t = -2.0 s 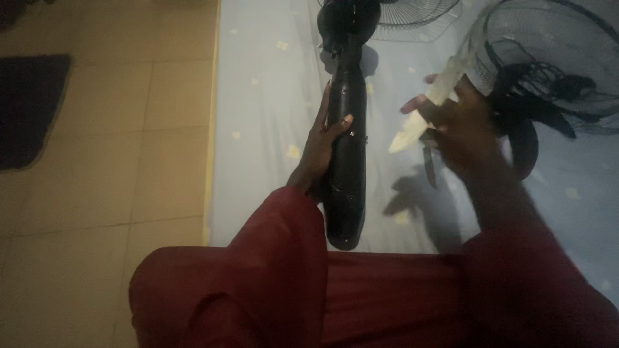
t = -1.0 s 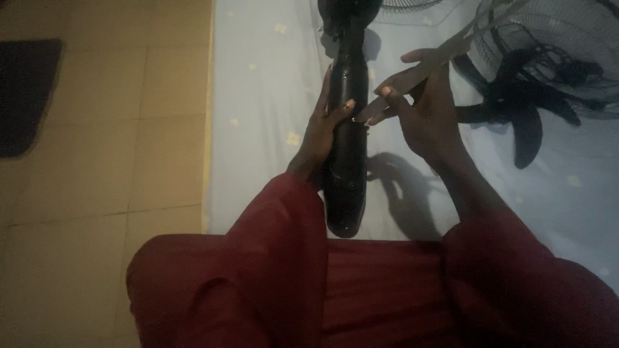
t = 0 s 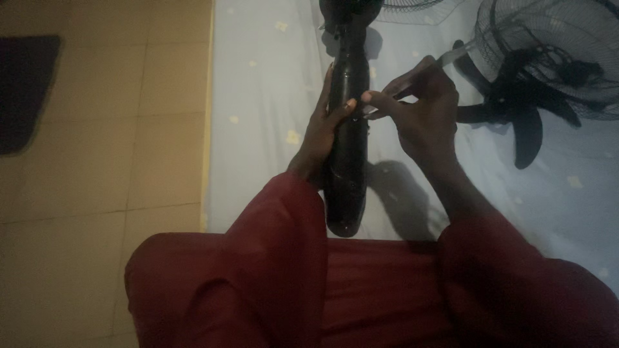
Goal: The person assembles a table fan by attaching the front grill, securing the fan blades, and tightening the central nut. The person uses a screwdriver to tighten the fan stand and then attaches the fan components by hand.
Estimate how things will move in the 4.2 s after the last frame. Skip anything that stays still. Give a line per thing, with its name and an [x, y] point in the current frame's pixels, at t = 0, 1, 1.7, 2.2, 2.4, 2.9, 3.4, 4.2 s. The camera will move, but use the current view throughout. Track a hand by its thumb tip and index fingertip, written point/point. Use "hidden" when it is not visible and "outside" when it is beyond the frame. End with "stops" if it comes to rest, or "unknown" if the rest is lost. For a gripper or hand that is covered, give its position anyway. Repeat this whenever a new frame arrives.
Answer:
silver metal knife: [443, 61] [416, 44] [427, 62] [444, 59] [412, 52] [437, 54] [435, 61] [418, 46]
right hand: [368, 93]/[394, 83] [373, 90]/[369, 84] [362, 92]/[367, 100] [373, 92]/[380, 70] [364, 99]/[370, 89] [369, 102]/[375, 73] [368, 95]/[368, 100] [368, 96]/[365, 89]

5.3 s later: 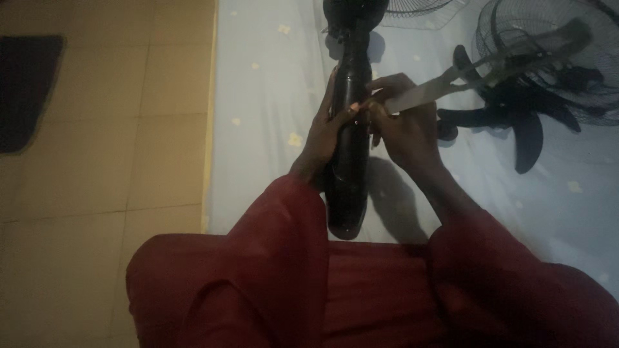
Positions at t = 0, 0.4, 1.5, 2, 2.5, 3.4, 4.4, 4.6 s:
silver metal knife: [445, 85] [431, 81] [453, 49] [438, 54] [428, 52] [420, 50] [430, 65] [454, 54]
left hand: [357, 104]/[339, 65] [355, 105]/[337, 65] [356, 106]/[336, 68] [357, 105]/[334, 67] [355, 107]/[333, 71] [352, 113]/[331, 78] [353, 107]/[337, 64] [353, 106]/[332, 67]
right hand: [369, 105]/[371, 91] [362, 121]/[367, 118] [388, 92]/[379, 91] [374, 102]/[370, 95] [372, 105]/[367, 101] [358, 117]/[369, 102] [362, 101]/[382, 100] [394, 87]/[389, 84]

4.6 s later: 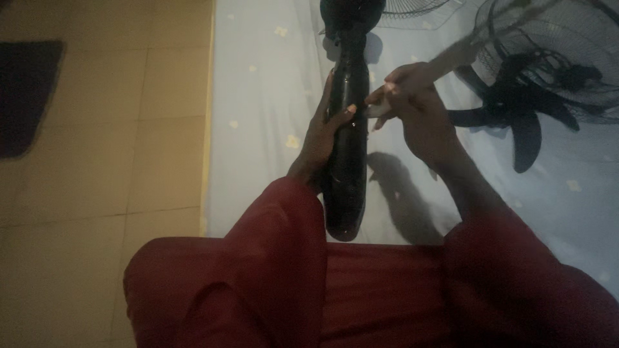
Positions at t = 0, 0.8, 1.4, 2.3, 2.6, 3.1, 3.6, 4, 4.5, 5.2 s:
silver metal knife: [453, 57] [445, 62] [443, 62] [425, 78] [425, 76] [448, 65] [452, 90] [449, 89] [438, 85] [431, 92]
right hand: [393, 90]/[389, 87] [378, 103]/[380, 100] [375, 104]/[378, 101] [362, 125]/[362, 121] [360, 110]/[376, 113] [373, 107]/[377, 108] [372, 117]/[371, 118] [372, 116]/[371, 118] [365, 117]/[372, 117] [364, 111]/[366, 114]

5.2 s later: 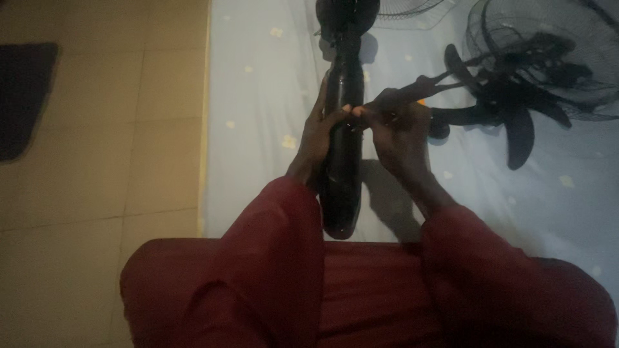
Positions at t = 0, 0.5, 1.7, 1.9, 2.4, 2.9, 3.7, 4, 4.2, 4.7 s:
black fan stand with motor: [344, 111] [345, 113] [342, 108] [347, 111] [344, 93] [307, 121] [294, 121] [287, 122] stops
silver metal knife: [424, 88] [432, 70] [463, 136] [467, 144] stops
left hand: [347, 111]/[327, 73] [351, 107]/[329, 67] [350, 108]/[348, 98] [355, 118]/[352, 101] [354, 121]/[340, 66] [290, 152]/[315, 90] [288, 144]/[298, 99] [294, 144]/[307, 117] [292, 146]/[305, 123] [300, 148]/[308, 120]
right hand: [359, 108]/[361, 112] [367, 101]/[368, 102] [409, 111]/[413, 101] [362, 73]/[357, 78] [373, 57]/[360, 56] [443, 60]/[437, 49] [414, 99]/[414, 85] [409, 121]/[404, 111] [471, 109]/[482, 98] [523, 126]/[546, 136]

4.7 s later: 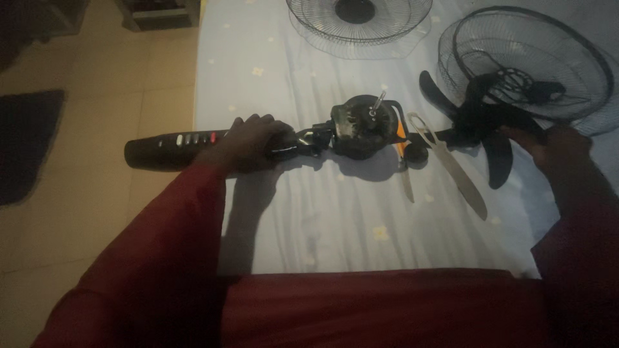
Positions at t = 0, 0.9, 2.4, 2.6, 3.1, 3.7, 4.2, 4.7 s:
rear wire fan grill: [517, 77] [438, 30] [362, 120] [363, 119] [367, 118] [366, 120] [365, 113] [362, 119]
left hand: [284, 165]/[292, 139] [266, 34]/[287, 48] [255, 63]/[285, 80] [255, 68]/[286, 82] [258, 72]/[278, 80] [267, 72]/[282, 73] [259, 64]/[269, 68] [261, 71]/[273, 70]
right hand: [508, 134]/[534, 143] [538, 131]/[516, 119] [472, 147]/[462, 143] [473, 145]/[462, 139] [480, 137]/[465, 139] [454, 171]/[460, 149] [454, 175]/[482, 145] [457, 175]/[456, 170]

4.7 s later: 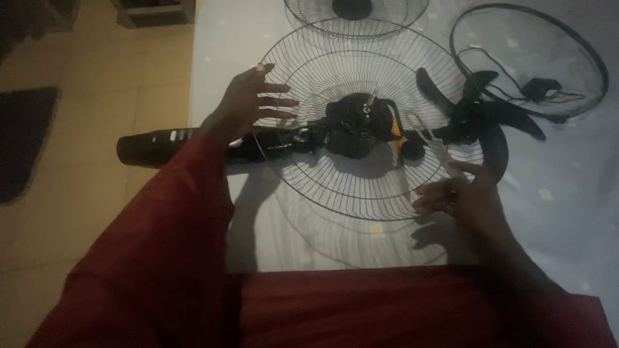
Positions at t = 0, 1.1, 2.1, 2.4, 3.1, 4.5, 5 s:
black plastic lock nut: hidden hidden hidden hidden [373, 91] [368, 112] [366, 112]
left hand: [261, 67]/[272, 67] [274, 110]/[268, 84] [276, 104]/[274, 83] [275, 104]/[273, 81] [273, 109]/[273, 85] [272, 112]/[274, 85] [278, 107]/[276, 86]
right hand: [457, 172]/[455, 167] [460, 164]/[487, 123] [458, 135]/[468, 121] [461, 133]/[465, 121] [379, 114]/[364, 67] [366, 127]/[368, 46] [362, 127]/[373, 47]

